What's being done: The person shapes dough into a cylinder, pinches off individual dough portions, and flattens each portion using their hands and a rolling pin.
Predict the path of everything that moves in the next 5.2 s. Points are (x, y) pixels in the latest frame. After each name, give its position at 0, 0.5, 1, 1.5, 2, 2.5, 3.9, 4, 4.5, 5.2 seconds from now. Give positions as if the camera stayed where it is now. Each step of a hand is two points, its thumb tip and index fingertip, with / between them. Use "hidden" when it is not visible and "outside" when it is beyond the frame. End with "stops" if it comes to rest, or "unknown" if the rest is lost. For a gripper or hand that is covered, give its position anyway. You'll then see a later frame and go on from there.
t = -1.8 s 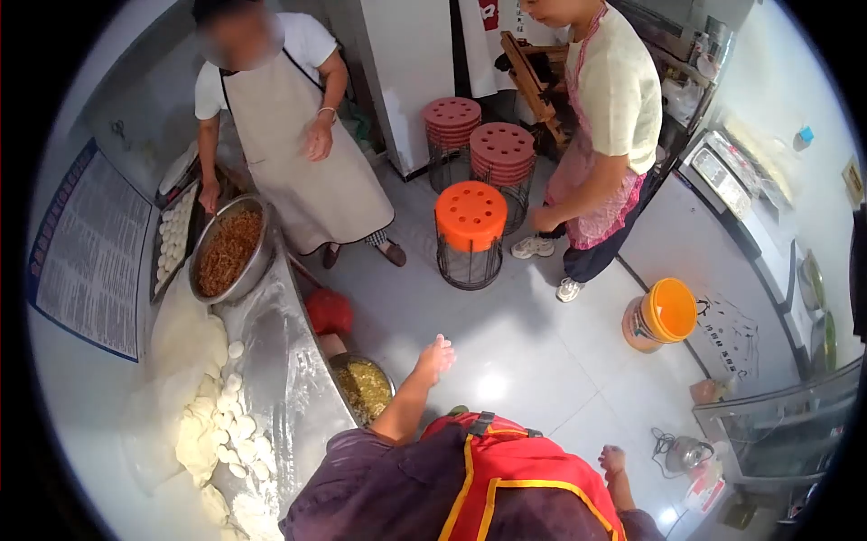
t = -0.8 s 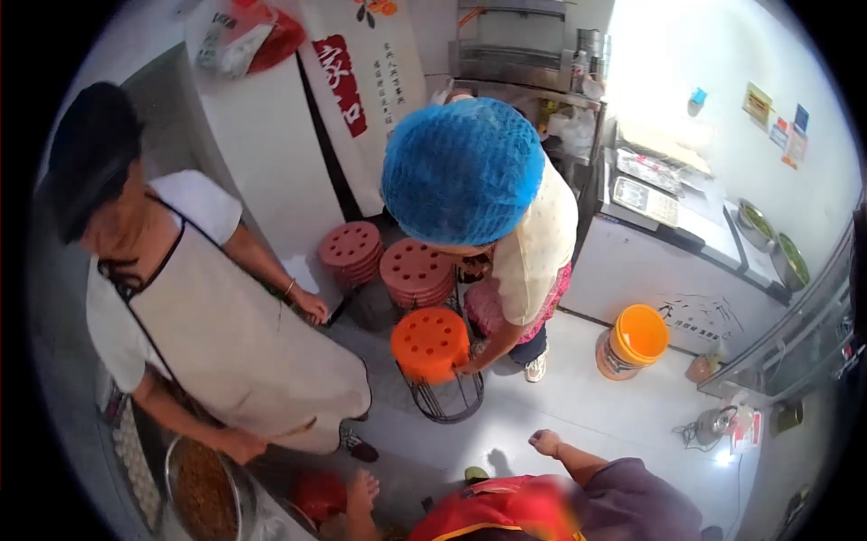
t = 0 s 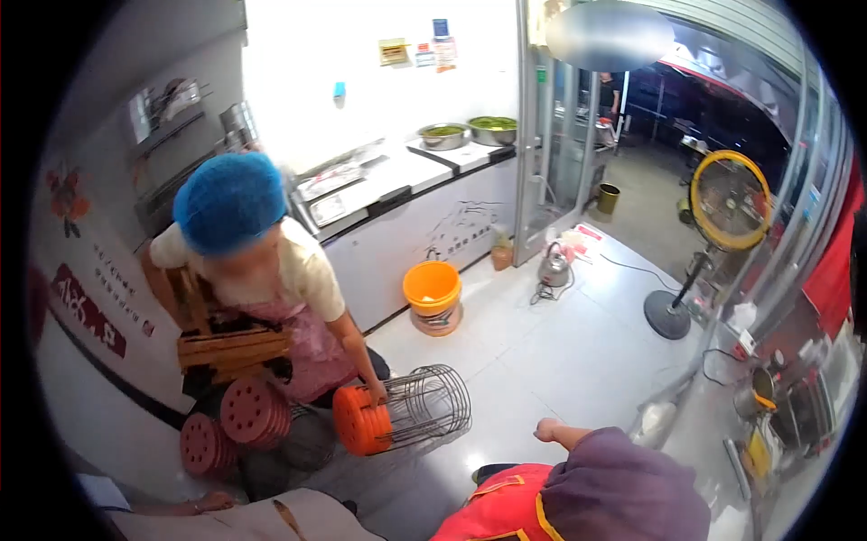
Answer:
left hand: (280, 526)/(287, 522) outside outside outside (311, 538)/(319, 537) (237, 463)/(244, 465) (224, 410)/(227, 414) (224, 407)/(227, 411) (262, 376)/(263, 377) (386, 392)/(388, 387)
right hand: (534, 435)/(540, 435) (537, 421)/(544, 424) (558, 422)/(558, 422) (511, 422)/(514, 422) (468, 461)/(469, 459) (343, 425)/(346, 429) (297, 418)/(293, 427) (298, 420)/(294, 428) (359, 517)/(364, 516) outside

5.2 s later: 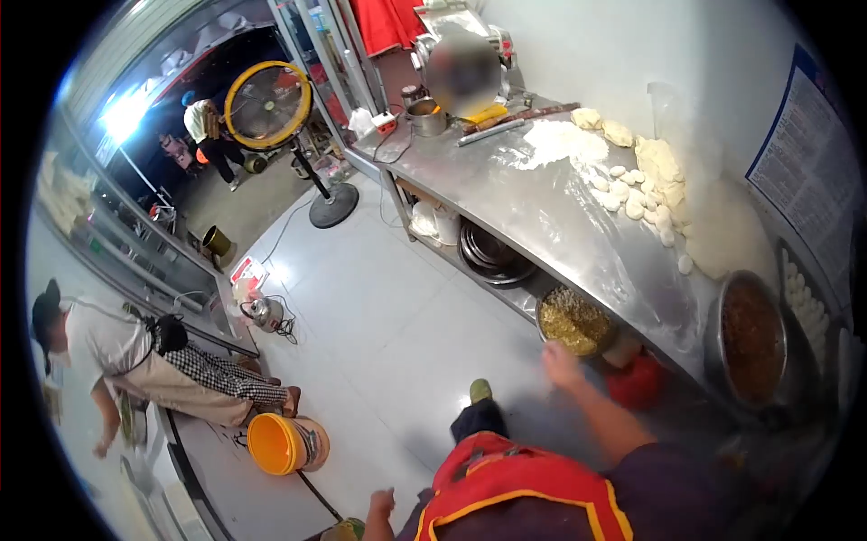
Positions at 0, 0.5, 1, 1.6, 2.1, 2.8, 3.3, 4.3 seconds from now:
metal rolling pin: (490, 131) (490, 131) (490, 131) (493, 153) (549, 207) (549, 215) (549, 219) (536, 210)
small dough portion: hidden hidden (601, 211) hidden hidden (549, 211) (553, 215) (560, 204)
left hand: (393, 490)/(386, 489) (460, 193)/(456, 187) (466, 148)/(463, 135) (459, 161)/(462, 155) (519, 168)/(515, 152) (559, 181)/(567, 179) (578, 193)/(588, 178) (556, 173)/(563, 170)
right hand: (547, 354)/(547, 348) (582, 250)/(596, 236) (687, 258)/(695, 275) (550, 175)/(565, 163) (554, 214)/(557, 208) (545, 224)/(557, 214) (540, 227)/(557, 216) (543, 220)/(550, 211)

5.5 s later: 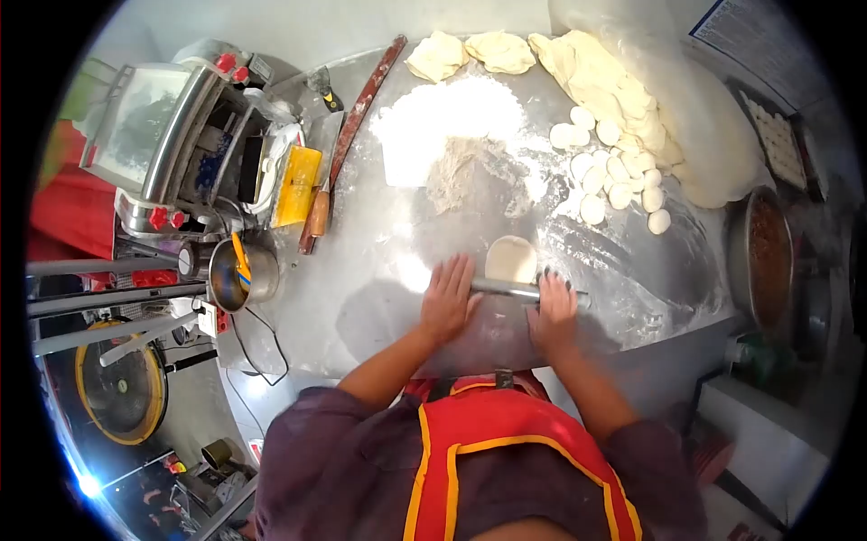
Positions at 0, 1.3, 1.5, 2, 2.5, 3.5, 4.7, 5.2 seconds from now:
metal rolling pin: (515, 289) (519, 274) (516, 323) (513, 313) (507, 305) (526, 324) (516, 326) (498, 304)
small dough portion: (511, 264) (499, 288) (491, 284) (487, 292) (485, 288) (664, 253) stops
left hand: (482, 286)/(472, 251) (498, 262)/(492, 263) (479, 273)/(474, 276) (472, 278)/(470, 276) (466, 276)/(465, 271) (540, 267)/(552, 250) (492, 274)/(490, 257) (461, 297)/(453, 264)
right hand: (533, 302)/(543, 274) (498, 240)/(514, 215) (507, 305)/(522, 277) (502, 296)/(517, 267) (497, 285)/(512, 256) (504, 336)/(514, 307) (519, 337)/(522, 318) (518, 308)/(534, 280)

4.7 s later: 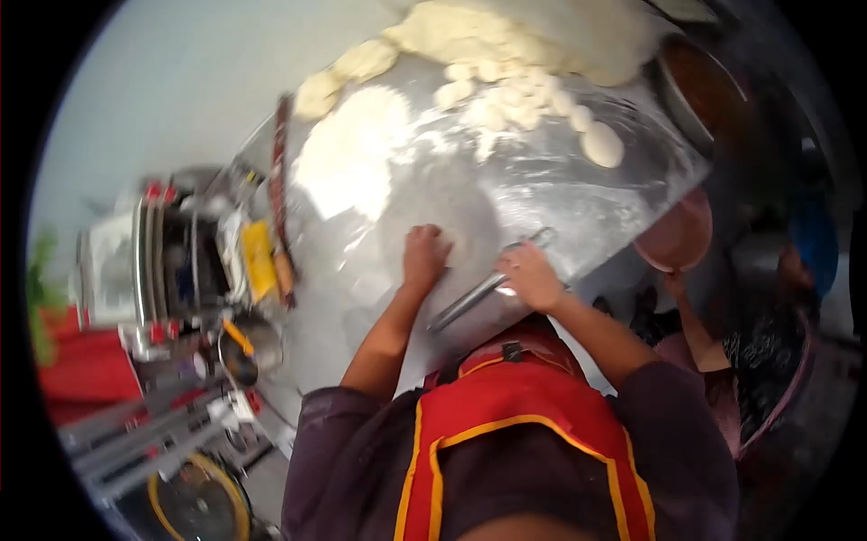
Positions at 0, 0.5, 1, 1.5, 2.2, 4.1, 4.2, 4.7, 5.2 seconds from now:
metal rolling pin: (490, 281) (458, 268) (433, 220) (450, 252) hidden hidden (482, 284) (475, 228) (459, 234)
small dough portion: (446, 245) (439, 258) (429, 230) (455, 246) hidden hidden (420, 257) (451, 260) (440, 262)
left hand: (445, 247)/(435, 233) (424, 280)/(403, 255) (405, 201)/(378, 178) (451, 246)/(447, 242) (421, 221)/(412, 219) unknown
right hand: (499, 290)/(491, 272) (480, 264)/(478, 231) (450, 185)/(449, 153) (472, 224)/(461, 206) (441, 237)/(429, 207) unknown

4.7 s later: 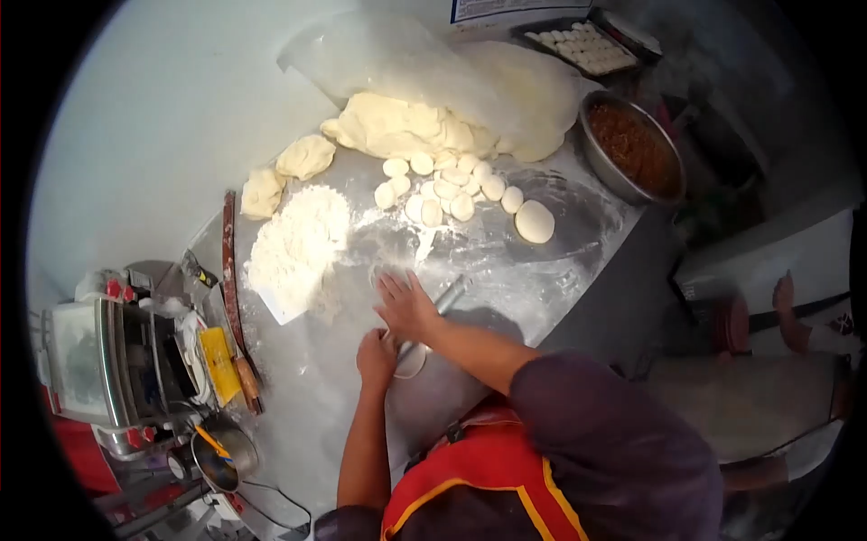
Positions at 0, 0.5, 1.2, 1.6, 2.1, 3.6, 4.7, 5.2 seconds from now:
metal rolling pin: (425, 323) (411, 332) (439, 371) (419, 358) (436, 361) (455, 365) (385, 328) (423, 358)
small dough portion: (408, 357) (404, 358) (388, 366) (390, 369) (394, 378) (545, 219) stops
left hand: (394, 340)/(388, 336) (388, 342)/(383, 344) (374, 359)/(372, 360) (375, 352)/(373, 354) (391, 360)/(384, 358) (422, 303)/(397, 274) (359, 317)/(326, 302) (395, 347)/(390, 343)
right hand: (383, 316)/(381, 291) (378, 317)/(373, 290) (429, 367)/(415, 342) (395, 347)/(387, 321) (421, 370)/(410, 340) (451, 394)/(440, 370) (396, 292)/(389, 263) (441, 356)/(426, 336)

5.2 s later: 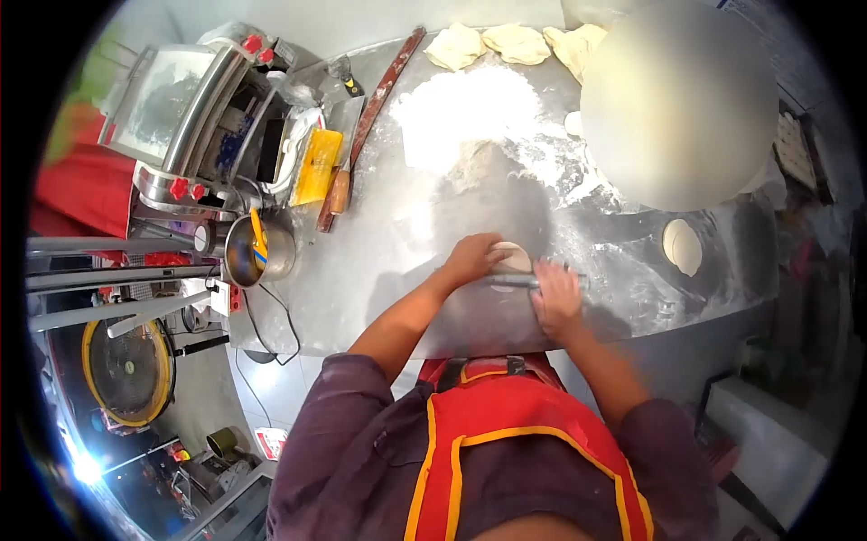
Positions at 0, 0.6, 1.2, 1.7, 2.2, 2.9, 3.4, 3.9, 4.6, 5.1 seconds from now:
metal rolling pin: (522, 281) (561, 307) (557, 249) hidden hidden (543, 248) (540, 252) (541, 258) (561, 307) (551, 309)
small dough portion: (509, 265) (683, 247) (683, 247) (683, 247) (683, 247) (683, 247) (683, 247) (683, 247) hidden hidden
small dough portion: hidden (529, 190) (532, 257) (529, 253) (527, 249) (521, 260) (519, 262) (510, 266) (685, 242) (685, 242)
left hand: (506, 254)/(501, 248) (525, 195)/(527, 176) (529, 254)/(523, 246) (531, 234)/(528, 232) (515, 242)/(512, 237) (509, 252)/(505, 254) (506, 253)/(498, 249) (505, 259)/(495, 256) (635, 197)/(645, 180) (528, 193)/(532, 179)
right hand: (537, 291)/(539, 264) (589, 316)/(586, 296) (544, 231)/(554, 212) (527, 235)/(529, 214) (520, 217)/(529, 201) (523, 241)/(529, 220) (520, 230)/(532, 203) (517, 229)/(535, 203) (533, 324)/(543, 294) (532, 325)/(541, 296)

